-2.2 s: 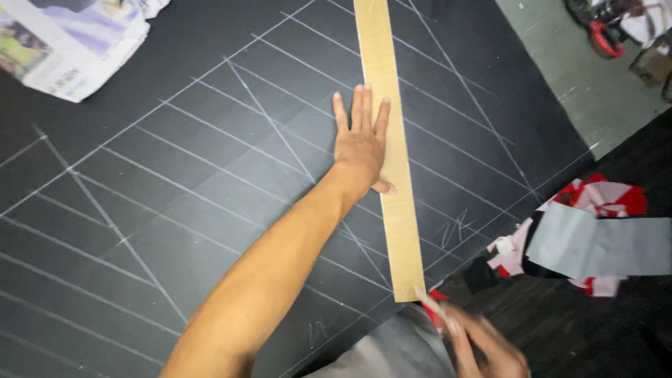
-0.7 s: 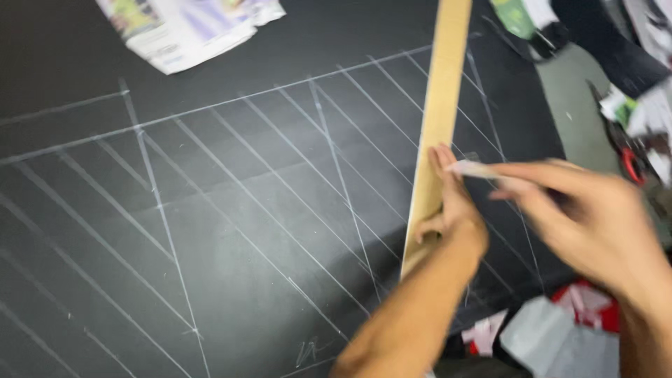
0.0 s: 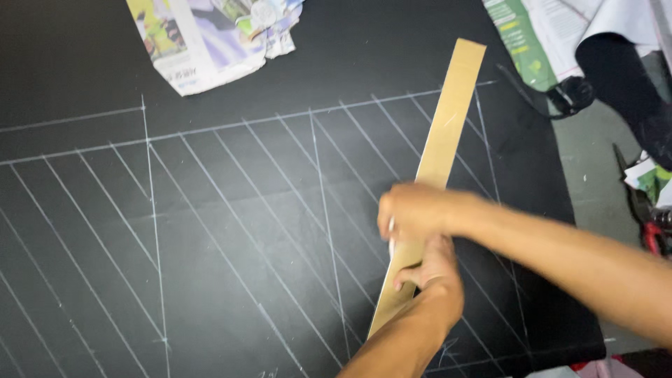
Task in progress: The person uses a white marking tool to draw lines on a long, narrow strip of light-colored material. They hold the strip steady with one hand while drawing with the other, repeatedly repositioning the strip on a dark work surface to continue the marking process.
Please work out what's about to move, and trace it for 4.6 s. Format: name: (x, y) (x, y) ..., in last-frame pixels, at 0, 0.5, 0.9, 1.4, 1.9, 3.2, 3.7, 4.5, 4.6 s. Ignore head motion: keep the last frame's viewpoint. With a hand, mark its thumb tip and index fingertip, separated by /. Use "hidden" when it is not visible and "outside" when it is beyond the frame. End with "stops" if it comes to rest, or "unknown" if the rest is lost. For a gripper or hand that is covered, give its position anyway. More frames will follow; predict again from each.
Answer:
long tan cardboard strip: (428, 191) (430, 180) (430, 190) (470, 208) (466, 221) (471, 212) (459, 200) (455, 209) (457, 208)
white marking pen: (392, 236) (463, 55) (484, 222) (483, 258) (475, 256) (477, 255) (513, 157) (434, 366) outside
left hand: (389, 274)/(429, 234) (388, 263)/(420, 235) (391, 281)/(429, 192) (426, 290)/(470, 203) (428, 287)/(470, 201) (430, 286)/(471, 199) (418, 277)/(459, 198) (416, 279)/(452, 203) (415, 283)/(451, 205)
right hand: (393, 237)/(387, 236) (460, 51)/(459, 47) (485, 260)/(488, 239) (453, 311)/(475, 273) (445, 310)/(466, 269) (448, 309)/(470, 267) (519, 167)/(521, 152) outside/(444, 373) outside

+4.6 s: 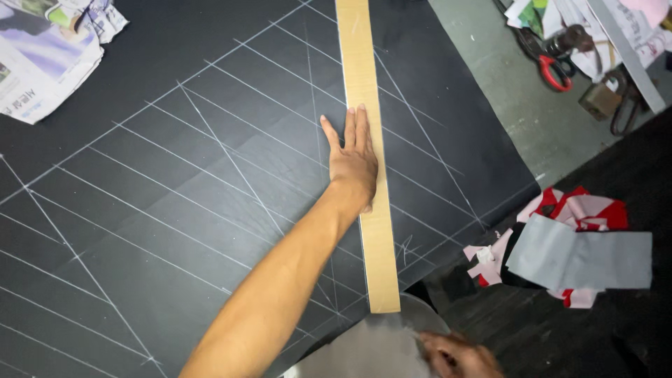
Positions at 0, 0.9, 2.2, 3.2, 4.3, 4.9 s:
long tan cardboard strip: (368, 131) (383, 145) (383, 135) (382, 143) (398, 159) (398, 156)
white marking pen: (418, 338) (430, 244) (424, 243) (399, 112) hidden hidden
left hand: (359, 216)/(362, 130) (385, 218)/(376, 121) (382, 221)/(375, 120) (379, 224)/(373, 125) (403, 237)/(395, 148) (403, 237)/(395, 147)
right hand: (436, 331)/(426, 312) (393, 292)/(416, 252) (385, 295)/(411, 252) (408, 134)/(401, 121) (433, 280)/(425, 278) (429, 282)/(423, 278)

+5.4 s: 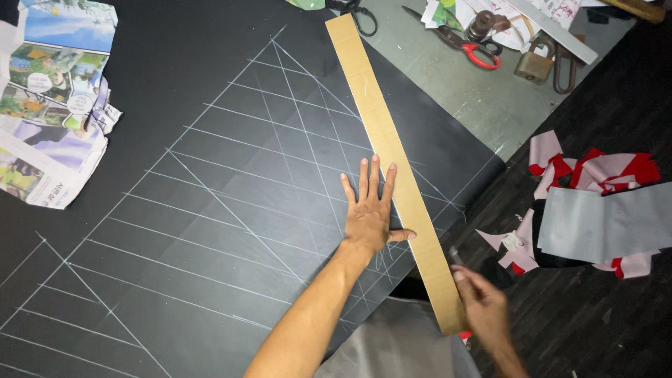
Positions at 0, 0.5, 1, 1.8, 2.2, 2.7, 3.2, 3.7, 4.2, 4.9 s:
long tan cardboard strip: (394, 171) (393, 173) (392, 179) (320, 190) (294, 184) (289, 174) (290, 170) (286, 151) (284, 149) (294, 165)
white marking pen: (456, 258) (443, 231) (429, 205) (401, 241) (353, 188) (263, 4) outside outside outside outside
left hand: (414, 242)/(389, 164) (413, 245)/(389, 166) (414, 246)/(390, 168) (347, 228)/(304, 170) (308, 241)/(284, 169) (305, 242)/(280, 171) (307, 238)/(283, 165) (306, 240)/(283, 165) (305, 241)/(282, 165) (315, 236)/(287, 165)
right hand: (459, 278)/(453, 270) (453, 249)/(451, 231) (447, 223)/(443, 210) (396, 286)/(396, 260) (362, 220)/(356, 205) (283, 56)/(267, 26) (267, 38)/(251, 8) (279, 35)/(266, 6) (278, 34)/(266, 9) (261, 39)/(244, 6)

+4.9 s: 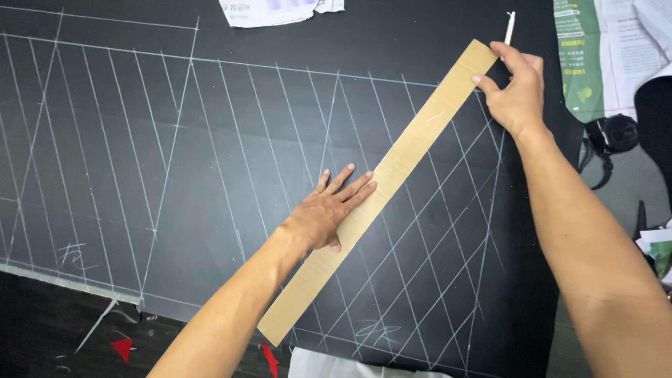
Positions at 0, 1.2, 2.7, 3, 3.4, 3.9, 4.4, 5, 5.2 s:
long tan cardboard strip: (380, 189) (380, 183) (369, 185) (365, 195) (368, 198) (365, 200) (367, 179) (369, 174) (368, 172)
white marking pen: (509, 29) (378, 117) (310, 211) (335, 191) (430, 79) (376, 114) (425, 95) stops
left hand: (330, 251)/(375, 184) (413, 214)/(380, 181) (404, 215)/(390, 193) (405, 212)/(379, 190) (406, 211)/(374, 182) (412, 215)/(380, 182) (400, 212)/(373, 177) stops
right hand: (475, 81)/(495, 46) (397, 121)/(394, 117) (309, 207)/(312, 208) (338, 187)/(334, 185) (433, 73)/(429, 69) (391, 112)/(383, 108) (437, 125)/(427, 108) stops

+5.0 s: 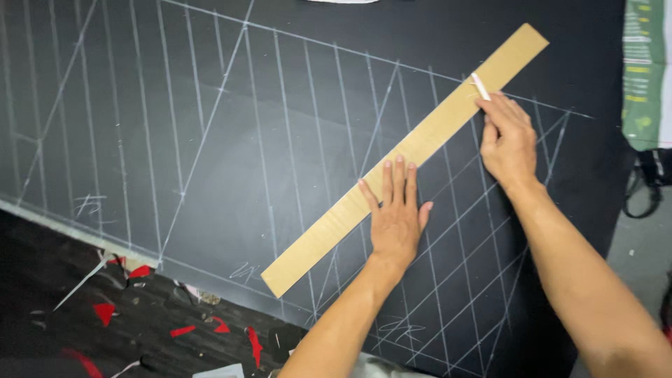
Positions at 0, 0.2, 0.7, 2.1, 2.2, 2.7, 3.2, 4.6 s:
long tan cardboard strip: (407, 160) (407, 157) (409, 160) (404, 159) (404, 161) (407, 167) (409, 165) (392, 142)
white marking pen: (481, 87) (482, 88) (483, 87) (482, 83) (482, 83) (368, 159) (362, 169) (470, 76)
left hand: (430, 204)/(409, 164) (430, 203)/(410, 163) (429, 203)/(410, 164) (438, 197)/(410, 159) (445, 193)/(415, 154) (424, 212)/(427, 180) (428, 208)/(426, 169) (368, 191)/(376, 145)
right hand: (489, 117)/(480, 101) (489, 116)/(480, 100) (490, 117)/(482, 100) (488, 113)/(479, 94) (487, 116)/(481, 95) (370, 159)/(367, 156) (363, 168)/(364, 167) (473, 94)/(465, 76)

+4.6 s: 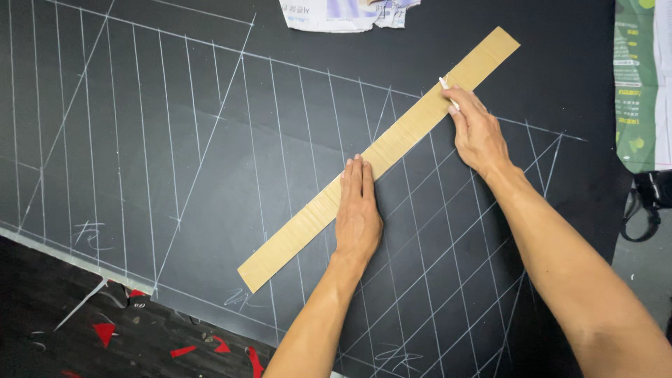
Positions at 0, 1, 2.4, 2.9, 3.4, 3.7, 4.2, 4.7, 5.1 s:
long tan cardboard strip: (379, 158) (381, 158) (381, 168) (385, 168) (386, 170) (396, 178) (277, 189) (311, 216) (295, 210)
white marking pen: (448, 92) (444, 90) (383, 131) (421, 99) (405, 114) (512, 115) (507, 234) (417, 290) (330, 325)
left hand: (358, 206)/(364, 161) (363, 202)/(377, 162) (417, 185)/(398, 156) (417, 185)/(400, 155) (415, 188)/(402, 158) (398, 201)/(411, 166) (285, 210)/(280, 177) (281, 238)/(319, 224) (260, 246)/(278, 219)
right hand: (453, 109)/(445, 93) (448, 112)/(441, 91) (378, 124)/(381, 133) (416, 92)/(421, 93) (407, 112)/(400, 113) (508, 118)/(498, 105) (500, 240)/(494, 221) (380, 318)/(400, 296) (287, 353)/(316, 332)

